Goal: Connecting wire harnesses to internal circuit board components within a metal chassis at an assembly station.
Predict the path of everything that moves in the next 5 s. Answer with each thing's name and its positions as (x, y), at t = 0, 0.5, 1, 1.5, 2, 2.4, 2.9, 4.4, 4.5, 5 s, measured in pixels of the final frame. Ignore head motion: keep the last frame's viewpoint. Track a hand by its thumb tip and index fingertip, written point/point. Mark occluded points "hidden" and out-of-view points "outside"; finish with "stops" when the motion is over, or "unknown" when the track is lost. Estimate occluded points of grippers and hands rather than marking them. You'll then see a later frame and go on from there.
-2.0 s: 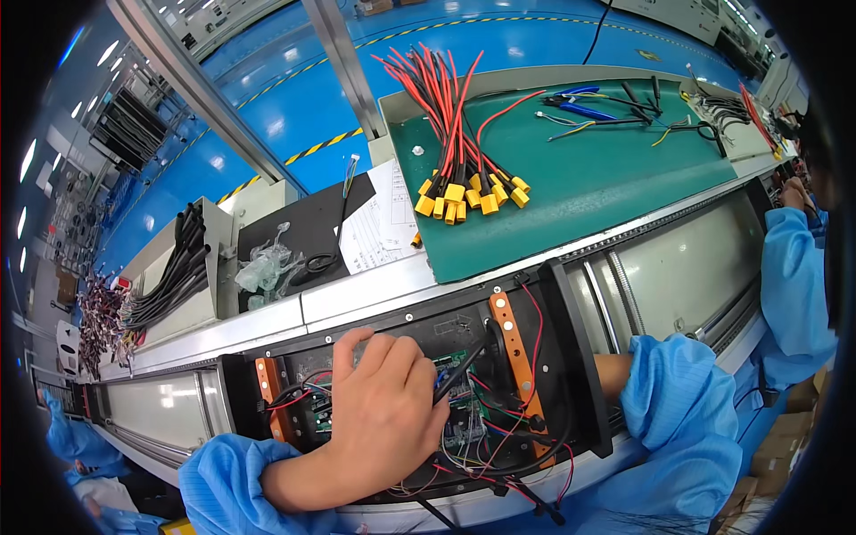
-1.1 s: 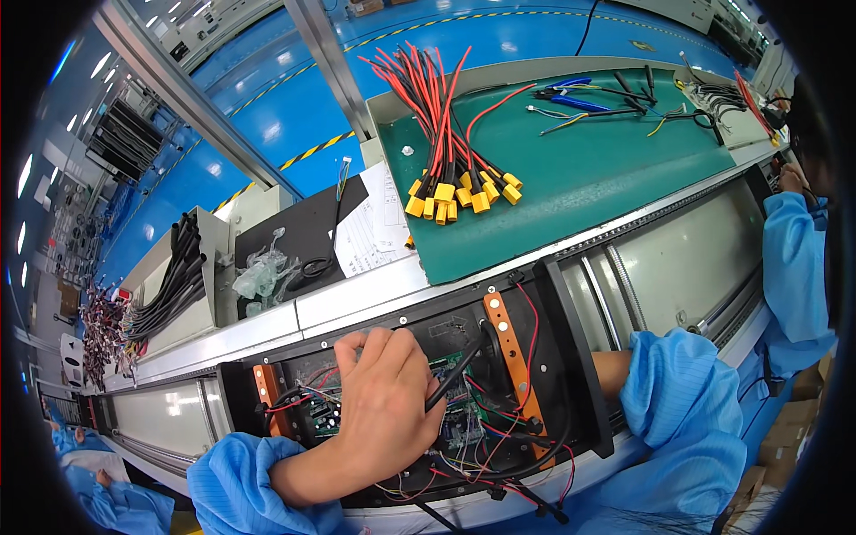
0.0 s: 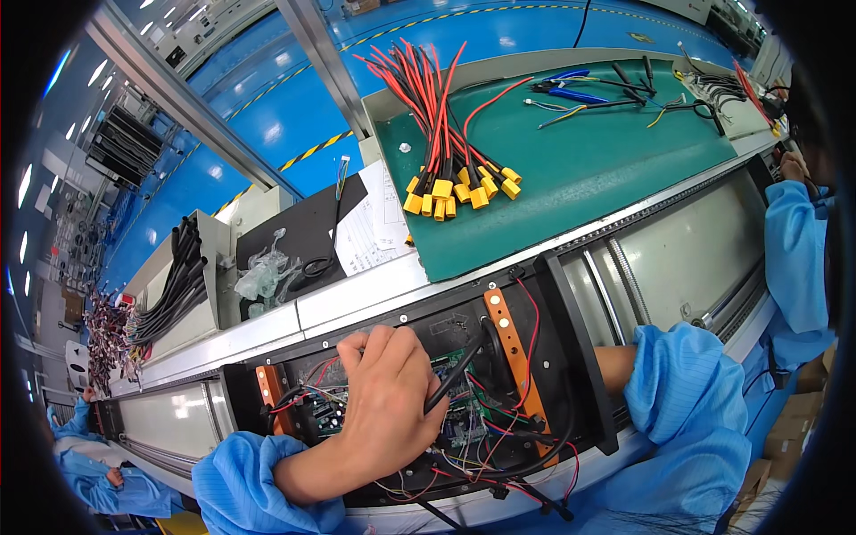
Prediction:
red and black power lead with yellow connector: hidden hidden hidden hidden hidden hidden hidden (383, 126) (288, 167) (582, 306)
knotted black sleeved cable: (460, 365) (462, 368) (465, 370) (467, 375) (453, 390) (453, 390) (473, 382) (424, 417) stops
left hand: (431, 392)/(429, 387) (431, 388)/(433, 384) (435, 385)/(434, 381) (425, 405)/(429, 387) (306, 442)/(316, 414) (340, 414)/(350, 387) (349, 457)/(362, 444) (282, 348)/(272, 287) (324, 345)/(329, 298) (380, 382)/(382, 373)

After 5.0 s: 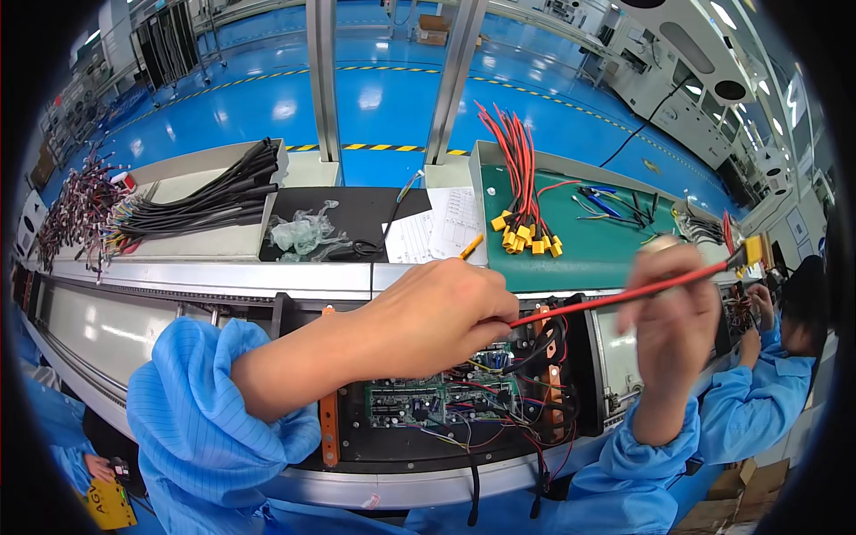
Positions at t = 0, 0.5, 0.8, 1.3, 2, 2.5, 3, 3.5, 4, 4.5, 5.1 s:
red and black power lead with yellow connector: (635, 293) (564, 333) (553, 354) (551, 365) (555, 365) (557, 365) (557, 366) (559, 378) (553, 382) (551, 360) (544, 340)
left hand: (496, 331)/(490, 328) (456, 343)/(466, 338) (447, 359)/(459, 352) (443, 361)/(457, 355) (444, 366)/(463, 351) (445, 366)/(461, 361) (445, 365)/(462, 361) (447, 364)/(459, 360) (459, 365)/(465, 358) (466, 359)/(467, 358) (465, 356)/(465, 355)
right hand: (671, 287)/(666, 259) (503, 347)/(503, 338) (499, 356)/(499, 348) (495, 363)/(489, 350) (499, 364)/(492, 353) (504, 356)/(499, 351) (502, 356)/(500, 349) (501, 354)/(499, 346) (499, 360)/(497, 348) (613, 423)/(591, 397) (583, 352)/(581, 342)

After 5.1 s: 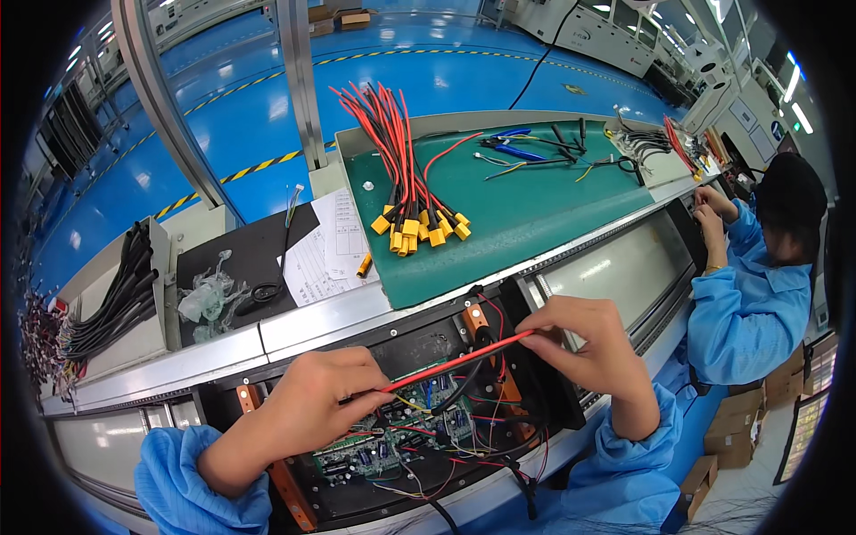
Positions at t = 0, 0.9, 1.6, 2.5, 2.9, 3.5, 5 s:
black fixture tray with circuit boards: (391, 423) (391, 423) (391, 423) (394, 424) (399, 410) (362, 460) (400, 412)
left hand: (382, 400)/(381, 398) (354, 445)/(362, 429) (436, 498)/(446, 459) (231, 440)/(235, 415) (213, 406)/(216, 379) (245, 385)/(255, 364) (106, 320)/(106, 308)
right hand: (528, 350)/(520, 341) (542, 271)/(547, 308) (541, 260)/(546, 293) (535, 256)/(539, 286) (540, 252)/(546, 280) (368, 305)/(379, 339) (527, 248)/(528, 272)

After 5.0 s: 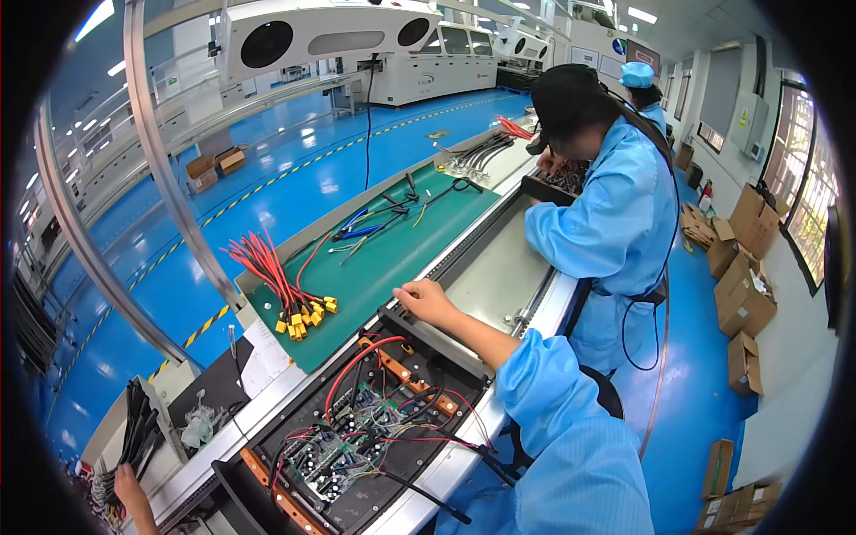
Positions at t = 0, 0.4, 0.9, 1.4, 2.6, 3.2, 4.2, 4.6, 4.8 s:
black sleeved cable with yellow, blue and green wires: hidden (62, 406) (107, 430) (281, 462) (361, 511) (334, 510) (317, 510) (315, 530) (343, 532)
right hand: (398, 292)/(411, 308) (417, 273)/(420, 288) (319, 410)/(277, 371) (328, 442)/(333, 448) (351, 498)/(306, 484) (357, 520)/(319, 498) (332, 507)/(357, 523) (341, 530)/outside outside

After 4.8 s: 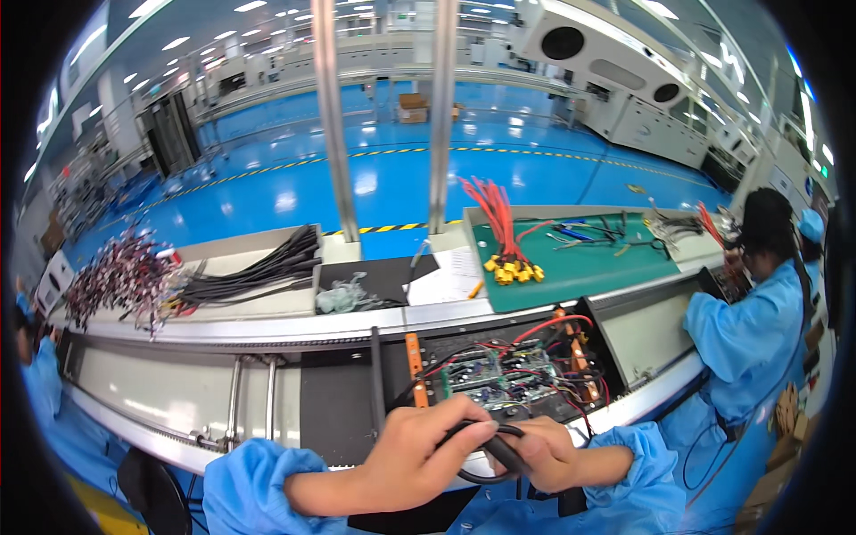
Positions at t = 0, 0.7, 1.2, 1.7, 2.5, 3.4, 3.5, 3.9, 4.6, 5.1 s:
black sleeved cable with yellow, blue and green wires: (498, 431) (502, 420) (506, 475) (500, 266) (554, 254) (595, 276) (607, 286) (627, 408) (660, 396) (648, 422)
left hand: (477, 429)/(483, 427) (492, 429)/(494, 415) (471, 495)/(469, 489) (501, 293)/(505, 309) (547, 274)/(565, 287) (582, 302)/(602, 319) (594, 318)/(609, 336) (624, 368)/(627, 374) (568, 431)/(568, 393) (550, 448)/(559, 419)
right hand: (512, 443)/(482, 462) (506, 437)/(512, 409) (532, 462)/(537, 449) (558, 371)/(549, 372) (515, 411)/(512, 408) (501, 428)/(506, 433) (499, 434)/(503, 437) (539, 442)/(535, 430) (599, 393)/(601, 387) (591, 418)/(592, 411)

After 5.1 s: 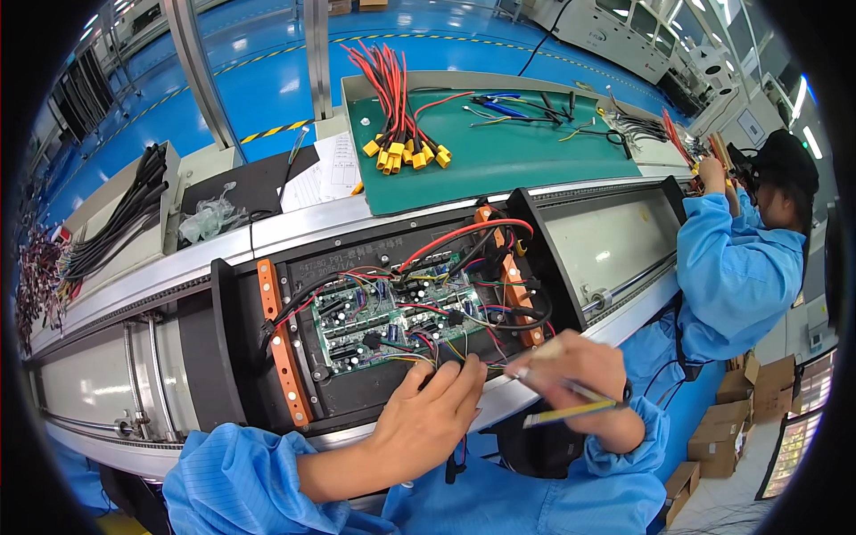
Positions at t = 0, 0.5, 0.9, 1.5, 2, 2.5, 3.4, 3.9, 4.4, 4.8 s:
black sleeved cable with yellow, blue and green wires: (609, 403) (576, 377) (585, 373) (582, 353) (570, 320) stops
left hand: (470, 409)/(480, 371) (470, 410)/(475, 382) (468, 405)/(478, 378) (467, 403)/(483, 371) (469, 399)/(481, 368) (470, 400)/(481, 368) (469, 397)/(480, 370) (470, 396)/(480, 370) (470, 397)/(481, 369) (469, 387)/(478, 367)
right hand: (523, 384)/(525, 375) (500, 353)/(495, 347) (493, 349)/(490, 346) (490, 335)/(491, 329) (498, 322)/(495, 316) (496, 320)/(498, 318) (497, 319)/(499, 315) (493, 320)/(498, 313) (500, 318)/(494, 315) (497, 316)/(489, 314)

